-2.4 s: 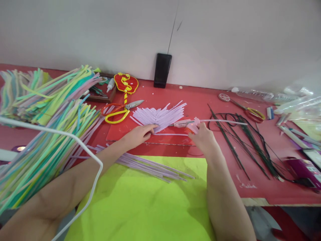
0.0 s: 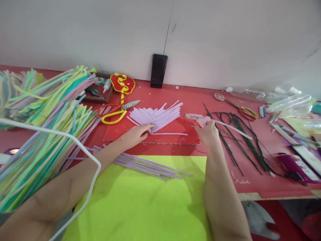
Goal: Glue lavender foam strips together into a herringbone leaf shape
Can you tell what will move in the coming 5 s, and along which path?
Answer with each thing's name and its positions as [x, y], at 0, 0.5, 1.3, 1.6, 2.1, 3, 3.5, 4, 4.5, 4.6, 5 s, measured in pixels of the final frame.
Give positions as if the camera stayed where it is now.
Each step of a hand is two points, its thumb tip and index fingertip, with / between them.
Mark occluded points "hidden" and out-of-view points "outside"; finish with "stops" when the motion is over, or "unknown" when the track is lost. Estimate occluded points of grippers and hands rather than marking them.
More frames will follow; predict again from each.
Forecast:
single lavender strip: [170, 134] [168, 130] [165, 128] [165, 126] [166, 125] hidden hidden hidden hidden hidden hidden
right hand: [197, 126]/[205, 123] [200, 122]/[205, 123] [177, 125]/[175, 121] [176, 124]/[174, 120] [175, 122]/[171, 119] [164, 128]/[160, 126] [163, 127]/[159, 127] [167, 124]/[164, 125] [177, 121]/[171, 119] stops

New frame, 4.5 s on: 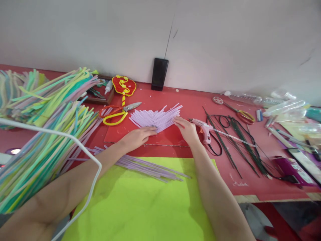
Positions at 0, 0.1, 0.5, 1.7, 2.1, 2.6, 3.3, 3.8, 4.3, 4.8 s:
right hand: [177, 123]/[172, 121] [177, 124]/[171, 122] [177, 123]/[171, 121] [179, 122]/[173, 116] [176, 124]/[169, 120] [173, 124]/[170, 122] [171, 123]/[170, 122] [170, 123]/[171, 121] [171, 122]/[171, 121] [172, 123]/[170, 120]

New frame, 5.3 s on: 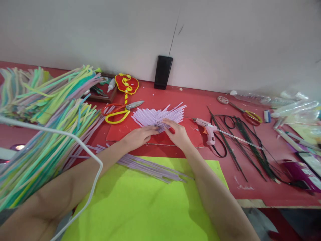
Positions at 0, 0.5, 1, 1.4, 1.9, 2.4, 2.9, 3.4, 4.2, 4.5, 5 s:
left hand: [149, 135]/[159, 134] [149, 135]/[158, 133] [149, 135]/[159, 131] [150, 135]/[157, 128] [148, 134]/[157, 127] [149, 135]/[153, 133] [151, 135]/[154, 135] [151, 135]/[155, 134] [152, 133]/[154, 134] [154, 133]/[156, 132] [154, 132]/[157, 133]
right hand: [166, 128]/[160, 122] [167, 132]/[159, 124] [167, 131]/[160, 122] [162, 135]/[156, 124] [164, 135]/[157, 124] [161, 135]/[155, 128] [162, 134]/[155, 130] stops

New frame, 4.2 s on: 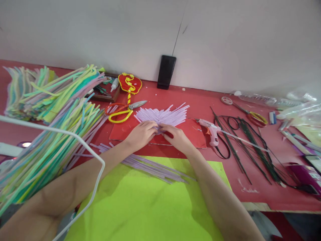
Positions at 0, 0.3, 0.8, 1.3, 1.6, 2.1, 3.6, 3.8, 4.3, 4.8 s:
pink hot glue gun: [212, 129] [212, 129] [212, 129] [212, 129] [212, 129] [212, 129] [212, 122] [204, 113] [189, 106] [183, 111]
left hand: [155, 133]/[157, 134] [157, 133]/[158, 132] [157, 132]/[160, 133] [158, 132]/[159, 133] [157, 132]/[159, 133] [154, 129]/[157, 129] [145, 120]/[146, 122] [144, 120]/[145, 121] [136, 118]/[142, 113] [134, 119]/[139, 110]
right hand: [165, 134]/[158, 133] [164, 133]/[158, 132] [164, 132]/[159, 133] [164, 133]/[158, 133] [164, 133]/[158, 133] [165, 132]/[158, 131] [210, 124]/[212, 124] [202, 118]/[205, 118] [191, 113]/[190, 117] [183, 117]/[183, 119]

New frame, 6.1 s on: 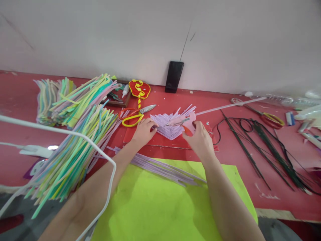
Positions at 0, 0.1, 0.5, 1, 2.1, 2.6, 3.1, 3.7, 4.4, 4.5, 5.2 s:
pink hot glue gun: [186, 122] [183, 123] [177, 124] [171, 123] [167, 122] [168, 122] [170, 123] [173, 125] [175, 126] stops
left hand: [155, 129]/[157, 127] [154, 128]/[157, 127] [151, 128]/[156, 125] [148, 128]/[155, 122] stops
right hand: [183, 131]/[190, 126] [182, 132]/[187, 126] [177, 133]/[180, 128] [173, 133]/[176, 127] [170, 132]/[172, 127] [171, 133]/[172, 128] [173, 134]/[174, 129] [175, 135]/[177, 129] [176, 136]/[178, 130] stops

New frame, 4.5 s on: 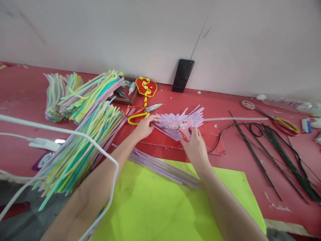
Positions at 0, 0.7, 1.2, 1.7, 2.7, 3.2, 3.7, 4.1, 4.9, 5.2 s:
pink hot glue gun: [183, 127] [185, 127] [186, 128] [188, 129] [190, 130] [192, 130] [193, 130] [194, 132] [197, 132] [198, 133]
right hand: [183, 137]/[186, 131] [185, 138]/[187, 132] [188, 139]/[189, 133] [189, 140]/[190, 133] [192, 141]/[194, 135] [195, 142]/[195, 135] [196, 143]/[196, 136] [197, 144]/[197, 136] [201, 145]/[201, 137] [202, 145]/[201, 137]

